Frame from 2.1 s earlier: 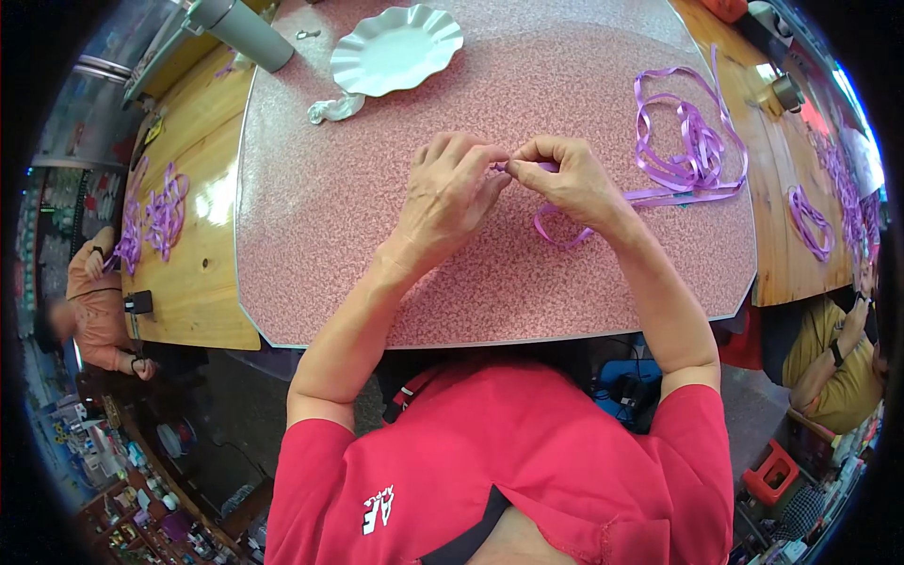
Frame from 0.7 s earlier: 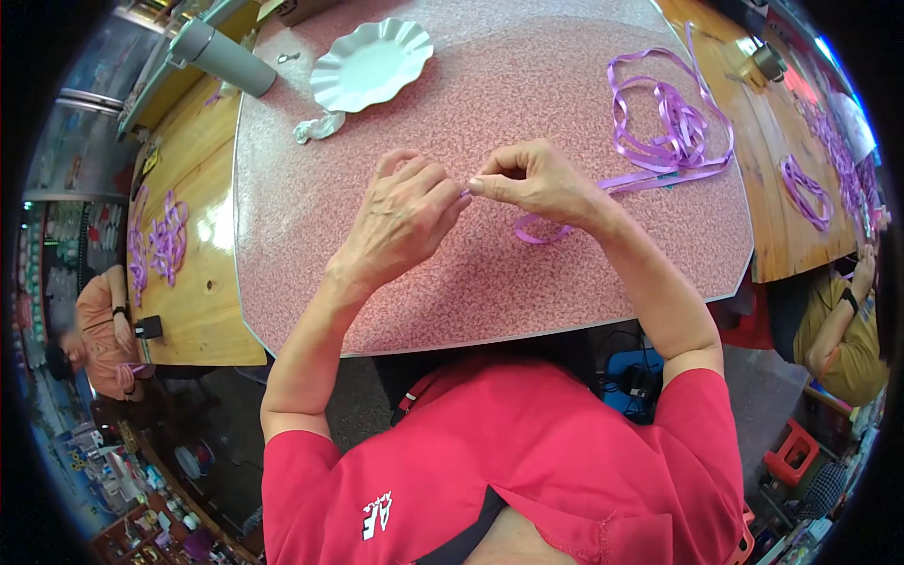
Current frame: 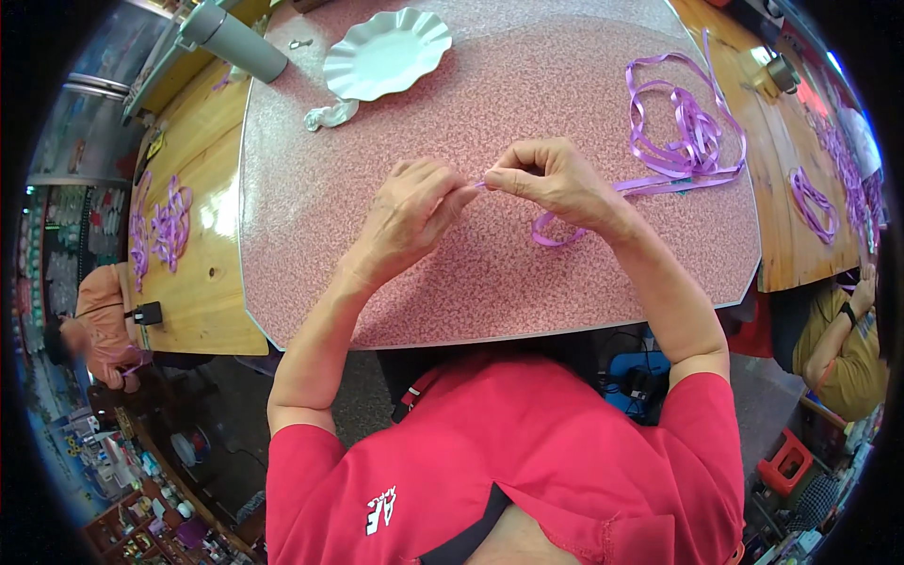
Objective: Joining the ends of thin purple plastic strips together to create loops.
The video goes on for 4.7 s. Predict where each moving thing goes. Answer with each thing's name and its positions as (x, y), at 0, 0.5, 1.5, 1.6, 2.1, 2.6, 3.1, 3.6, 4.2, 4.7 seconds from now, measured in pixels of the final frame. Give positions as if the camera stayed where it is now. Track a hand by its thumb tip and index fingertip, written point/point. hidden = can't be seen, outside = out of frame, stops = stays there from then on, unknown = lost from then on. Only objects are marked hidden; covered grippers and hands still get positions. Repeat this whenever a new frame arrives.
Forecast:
thin purple strip: (554, 242) (532, 165) (554, 192) (558, 191) (500, 193) (489, 204) (494, 229) (484, 192) (292, 232) (273, 202)
left hand: (473, 200)/(458, 191) (384, 202)/(383, 218) (430, 270)/(424, 267) (428, 272)/(422, 272) (315, 226)/(308, 241) (467, 218)/(471, 193) (490, 244)/(496, 223) (289, 213)/(295, 222) (254, 206)/(237, 191) (394, 195)/(381, 195)
right hand: (489, 176)/(495, 186) (528, 126)/(512, 107) (456, 264)/(463, 256) (458, 264)/(466, 255) (594, 192)/(591, 182) (509, 212)/(512, 195) (496, 238)/(498, 234) (660, 208)/(661, 206) (685, 208)/(685, 209) (586, 220)/(587, 221)

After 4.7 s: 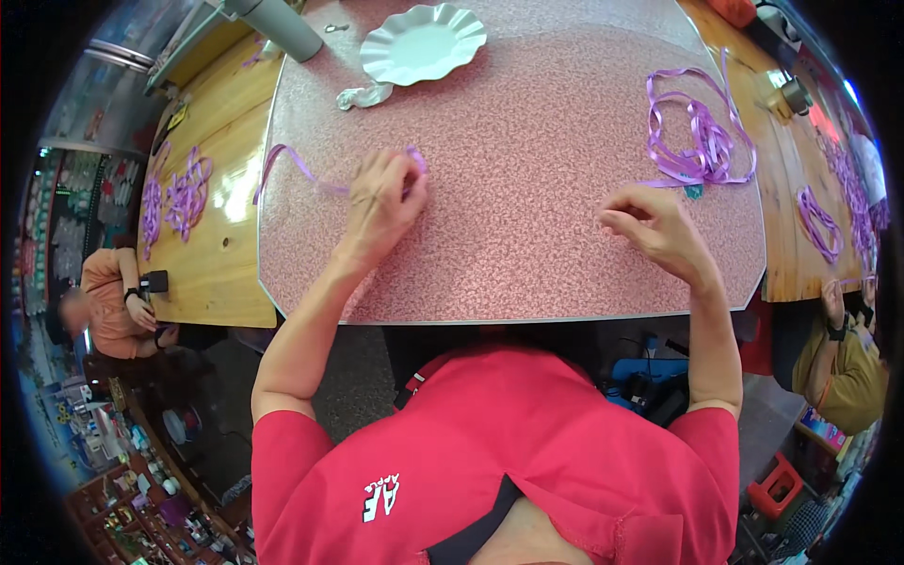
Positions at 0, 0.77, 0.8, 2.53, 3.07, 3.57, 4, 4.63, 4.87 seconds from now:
thin purple strip: (304, 169) (375, 200) (375, 200) (551, 171) (563, 212) (557, 214) (545, 211) (540, 208) (537, 208)
left hand: (423, 176)/(411, 174) (523, 189)/(521, 180) (517, 186)/(517, 178) (322, 153)/(344, 137) (479, 147)/(503, 160) (535, 173)/(528, 196) (526, 157)/(528, 155) (522, 167)/(523, 165) (525, 168)/(523, 168)
right hand: (606, 215)/(606, 216) (562, 159)/(545, 159) (567, 158)/(550, 156) (780, 232)/(769, 195) (623, 165)/(606, 140) (533, 167)/(521, 152) (546, 156)/(536, 145) (543, 160)/(540, 154) (542, 161)/(546, 157)

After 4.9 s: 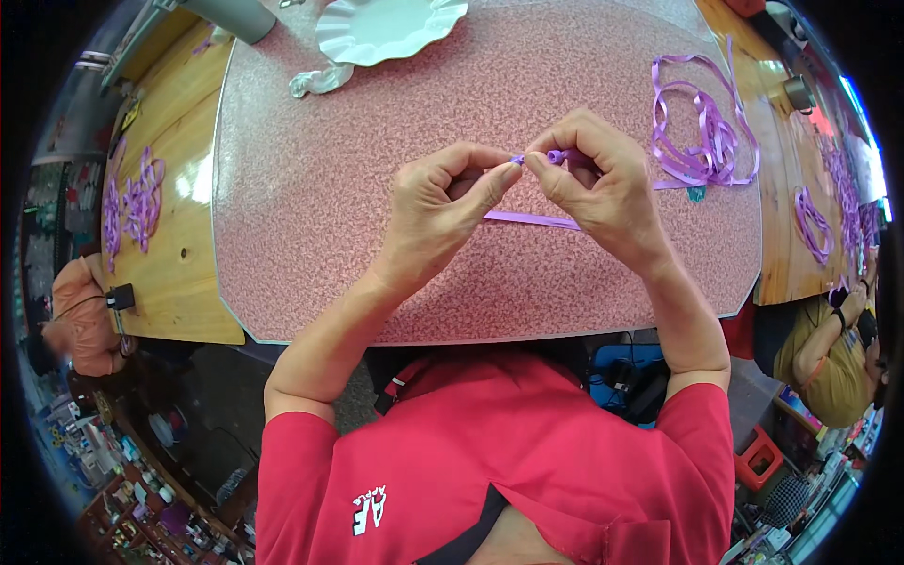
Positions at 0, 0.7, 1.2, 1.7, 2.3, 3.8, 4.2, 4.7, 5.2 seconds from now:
thin purple strip: (528, 219) (515, 224) (522, 237) (525, 240) (528, 246) (531, 246) (527, 251) (523, 252) (539, 261)
left hand: (514, 172)/(511, 168) (523, 178)/(525, 182) (517, 179)/(514, 165) (519, 178)/(521, 169) (515, 185)/(511, 168) (517, 185)/(517, 171) (514, 195)/(514, 187) (513, 199)/(514, 189) (525, 196)/(523, 186)
right hand: (535, 164)/(541, 158) (545, 170)/(550, 161) (544, 176)/(546, 164) (544, 165)/(543, 162) (534, 174)/(538, 163) (537, 179)/(538, 163) (539, 178)/(536, 166) (540, 183)/(541, 170) (545, 188)/(546, 185)

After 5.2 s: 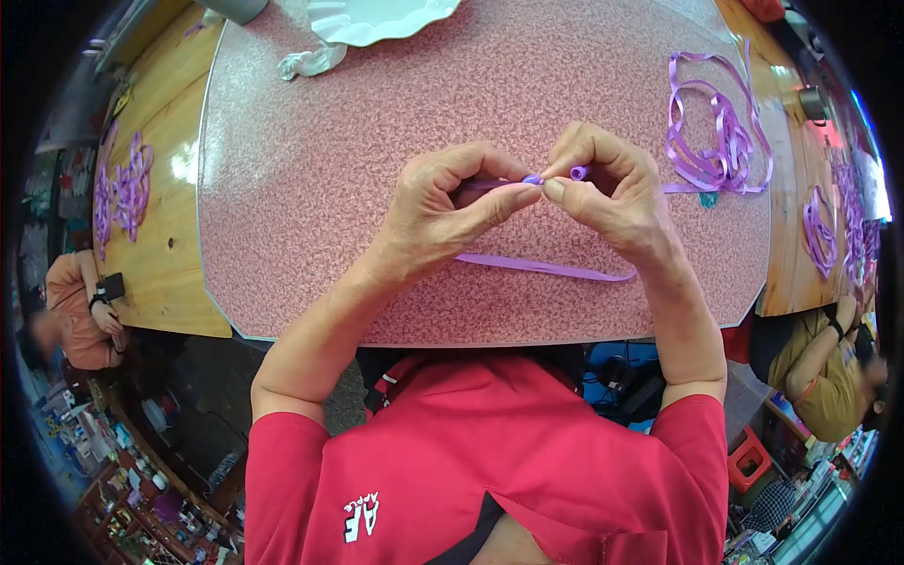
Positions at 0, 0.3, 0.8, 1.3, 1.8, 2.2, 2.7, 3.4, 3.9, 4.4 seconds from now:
thin purple strip: (541, 267) (539, 269) (540, 270) (542, 285) (533, 286) stops
left hand: (529, 195)/(527, 183) (530, 192)/(529, 185) (520, 179)/(529, 173) (517, 177)/(529, 184) (513, 164)/(524, 171) (505, 162)/(512, 160) (509, 172)/(517, 159) (514, 173)/(518, 165) (514, 180)/(511, 176) (505, 169)/(503, 166)
right hand: (551, 187)/(553, 183) (554, 183)/(559, 179) (561, 168)/(560, 151) (547, 180)/(534, 156) (541, 178)/(535, 160) (565, 139)/(561, 111) (551, 153)/(531, 137) (544, 162)/(536, 147) (545, 178)/(535, 162) (531, 166)/(523, 147)

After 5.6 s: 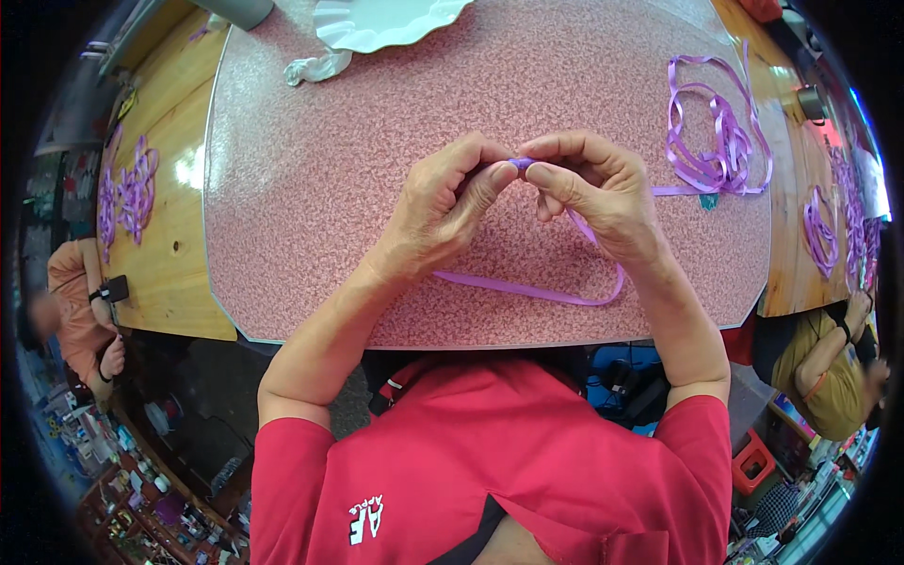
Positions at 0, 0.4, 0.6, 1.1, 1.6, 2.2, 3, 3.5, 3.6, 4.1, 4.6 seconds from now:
thin purple strip: (528, 291) (521, 298) (515, 298) (512, 300) (506, 302) (509, 299) (507, 295) (511, 294) (508, 294) (509, 292) (517, 301)
left hand: (510, 173)/(508, 168) (507, 171)/(508, 167) (510, 171)/(511, 170) (515, 172)/(516, 165) (514, 170)/(513, 160) (515, 172)/(517, 164) (515, 177)/(517, 165) (513, 180)/(517, 162) (516, 183)/(517, 166) (518, 189)/(515, 169) (523, 199)/(518, 191)
right hand: (535, 173)/(523, 144) (534, 170)/(522, 151) (536, 170)/(524, 150) (539, 166)/(527, 154) (540, 173)/(536, 155) (540, 174)/(535, 157) (539, 182)/(534, 162) stops

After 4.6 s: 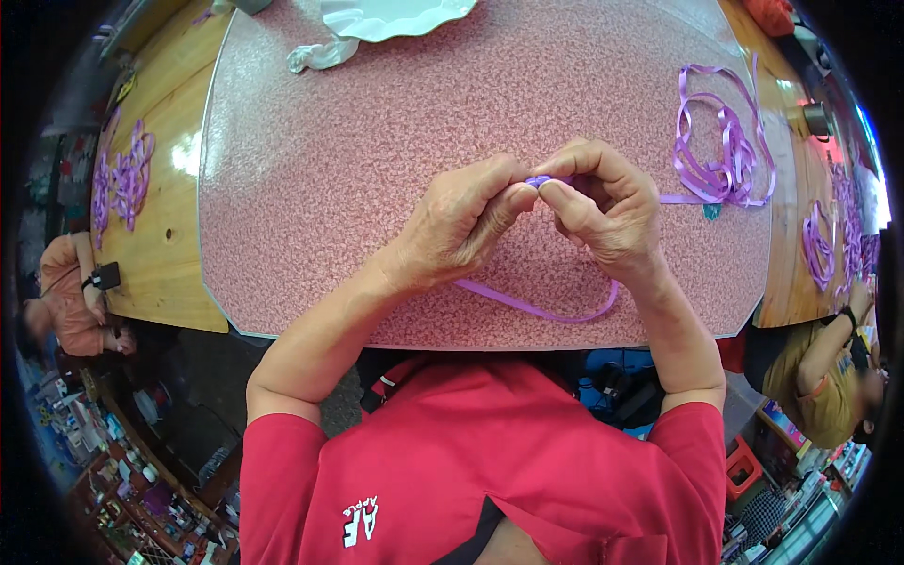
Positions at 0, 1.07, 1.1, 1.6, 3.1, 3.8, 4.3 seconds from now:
thin purple strip: (534, 311) (560, 308) (561, 308) (569, 321) (320, 189) (299, 197) (299, 197)
thin purple strip: (736, 154) (736, 154) (736, 154) (736, 154) (730, 153) (780, 157) (627, 157)
left hand: (532, 200)/(525, 191) (516, 190)/(516, 188) (517, 191)/(516, 189) (514, 180)/(512, 191) (323, 160)/(313, 121) (655, 216)/(675, 133) (485, 183)/(493, 188)
right hand: (545, 187)/(541, 170) (539, 196)/(532, 177) (538, 197)/(532, 178) (530, 193)/(536, 176) (697, 161)/(702, 154) (789, 154)/(778, 124) (678, 152)/(676, 140)

